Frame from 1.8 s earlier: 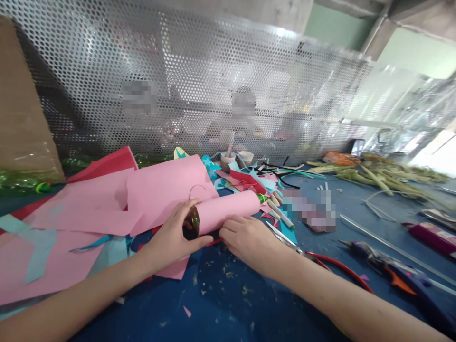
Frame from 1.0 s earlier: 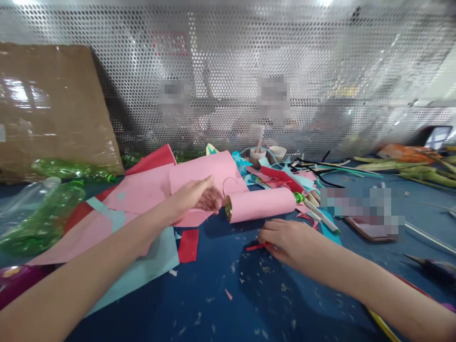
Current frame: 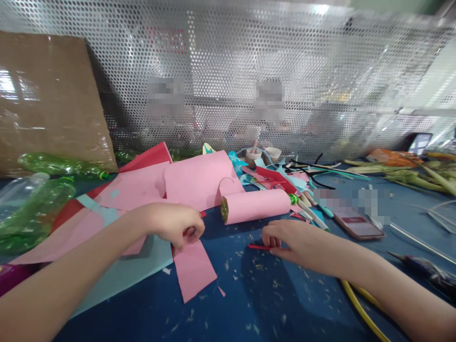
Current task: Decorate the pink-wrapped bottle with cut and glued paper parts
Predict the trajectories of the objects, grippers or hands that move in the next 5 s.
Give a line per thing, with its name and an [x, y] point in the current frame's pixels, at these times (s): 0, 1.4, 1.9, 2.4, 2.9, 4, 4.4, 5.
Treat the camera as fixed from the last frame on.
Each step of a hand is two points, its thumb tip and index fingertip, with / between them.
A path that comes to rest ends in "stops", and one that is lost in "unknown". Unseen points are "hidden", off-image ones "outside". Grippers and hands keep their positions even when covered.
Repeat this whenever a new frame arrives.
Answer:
rounded pink paper cutout: [192, 268] [226, 240] [262, 223] [243, 239] [242, 233] [243, 182] [240, 174] [253, 179]
thin red paper strip: [260, 248] [268, 246] [268, 246] [268, 246] [268, 246] [260, 246] [253, 216] [261, 204]
left hand: [178, 244]/[189, 247] [216, 237]/[221, 234] [236, 208]/[224, 216] [232, 212]/[229, 190] [228, 202]/[232, 185] [235, 197]/[225, 202] [234, 191]/[232, 192] [253, 206]/[257, 206]
right hand: [274, 247]/[272, 252] [258, 220]/[253, 222] [262, 204]/[256, 203] [247, 216]/[255, 210] [245, 212]/[255, 206] [264, 240]/[261, 236] [259, 220]/[256, 221] [262, 206]/[258, 204]

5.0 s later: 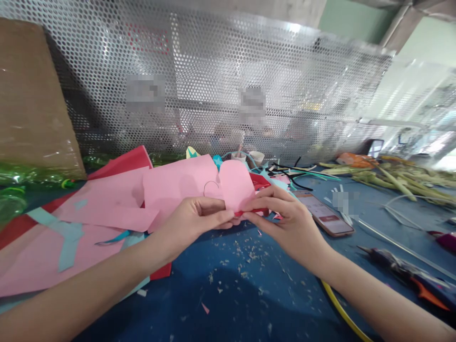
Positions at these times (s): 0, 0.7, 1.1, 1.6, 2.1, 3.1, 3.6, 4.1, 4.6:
rounded pink paper cutout: [236, 186] [236, 185] [232, 190] [232, 189] [235, 189] [251, 208] [231, 190] [224, 176] [234, 184]
thin red paper strip: [244, 213] [243, 205] [247, 208] [248, 209] [253, 213] [260, 239] [253, 209] [249, 197] [262, 209]
red and yellow scissors: [335, 290] [335, 290] [335, 290] hidden hidden [317, 220] [328, 222] [309, 247] [302, 248]
left hand: [237, 214]/[241, 214] [233, 212]/[231, 214] [234, 216]/[229, 214] [235, 215]/[232, 216] [240, 221]/[232, 219] [252, 236]/[254, 239] [239, 221]/[234, 219] [233, 211]/[222, 207] [244, 224]/[232, 220]
right hand: [246, 214]/[242, 211] [250, 206]/[249, 205] [315, 230]/[320, 237] unknown

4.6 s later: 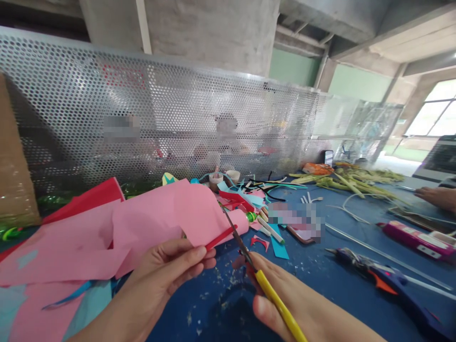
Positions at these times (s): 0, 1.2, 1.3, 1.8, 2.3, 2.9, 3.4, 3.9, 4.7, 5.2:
rounded pink paper cutout: [202, 215] [203, 216] [203, 216] [199, 214] [201, 218] [209, 230] [214, 235] [209, 244] [206, 225] [206, 226]
thin red paper strip: [220, 238] [222, 242] [222, 242] [216, 236] [215, 237] [213, 248] [210, 248] [207, 241] [202, 232] [200, 232]
red and yellow scissors: [255, 270] [261, 276] [261, 276] [274, 253] [308, 285] [300, 285] stops
left hand: [210, 254]/[202, 251] [210, 257]/[202, 252] [210, 257]/[203, 253] [210, 251]/[204, 245] [207, 246]/[204, 247] [208, 254]/[203, 259] [193, 252]/[196, 247] [196, 258]/[194, 231] [193, 233]/[189, 223] [192, 235]/[189, 223]
right hand: [252, 305]/[233, 273] [268, 310]/[258, 298] [268, 312]/[258, 299] [258, 255]/[281, 272] [311, 276]/[303, 263] [218, 251]/[226, 246] [217, 251]/[218, 241] [214, 243]/[210, 243] [210, 230]/[205, 230] [209, 230]/[205, 229]

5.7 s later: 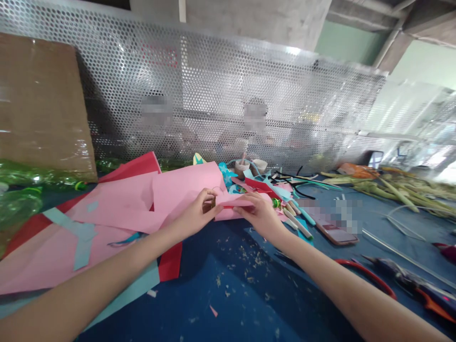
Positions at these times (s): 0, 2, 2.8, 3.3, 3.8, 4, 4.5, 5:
rounded pink paper cutout: [234, 202] [232, 199] [234, 235] [224, 243] [218, 233] [229, 236] [256, 226] [250, 229]
thin red paper strip: [229, 207] [231, 216] hidden hidden hidden hidden hidden hidden
dark blue glue gun: [412, 283] hidden [278, 294] stops
left hand: [223, 205]/[219, 198] [219, 216]/[221, 204] [217, 218]/[225, 219] [216, 218]/[230, 214] [215, 211]/[223, 213] [223, 215]/[231, 219] [236, 231]/[249, 227] [240, 226]/[244, 227]

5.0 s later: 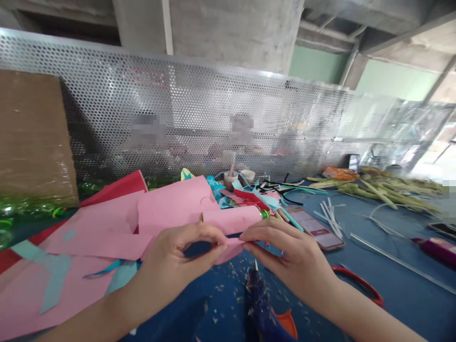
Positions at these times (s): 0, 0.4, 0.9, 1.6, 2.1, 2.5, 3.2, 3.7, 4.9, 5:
rounded pink paper cutout: [232, 248] [231, 240] [230, 236] [224, 239] [196, 263] [208, 260] [216, 269] stops
dark blue glue gun: [263, 309] [263, 309] [263, 309] [263, 309] [265, 325] [316, 273] [239, 246] [236, 251] [235, 257] [234, 257]
left hand: [222, 245]/[225, 246] [219, 245]/[228, 241] [221, 234]/[224, 238] [214, 224]/[213, 225] [197, 241]/[193, 242] [206, 239]/[205, 238] [210, 249]/[215, 249] stops
right hand: [249, 243]/[242, 244] [251, 245]/[241, 242] [248, 243]/[238, 240] [258, 230]/[266, 242] outside/[287, 312] [303, 298]/[296, 279] [232, 256]/[242, 271] [229, 263]/[236, 269] [238, 267]/[231, 272] [235, 266]/[230, 270]

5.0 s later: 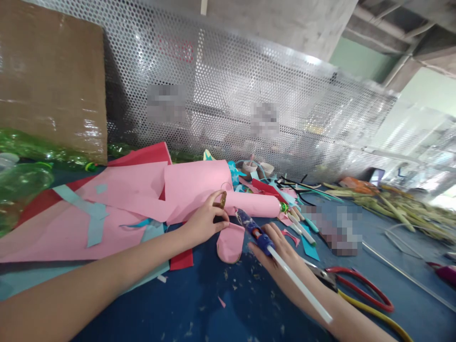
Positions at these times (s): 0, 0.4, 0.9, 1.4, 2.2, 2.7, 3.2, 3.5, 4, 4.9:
dark blue glue gun: [258, 235] [249, 238] [250, 238] [251, 238] [252, 238] [255, 236] [255, 237] [260, 236] [358, 248] hidden
right hand: [256, 244]/[249, 246] [249, 245]/[248, 245] [251, 245]/[251, 244] [252, 245]/[254, 248] [251, 244]/[253, 247] [258, 244]/[258, 244] [257, 247]/[257, 247] [262, 244]/[262, 248] [343, 252]/[329, 259] unknown

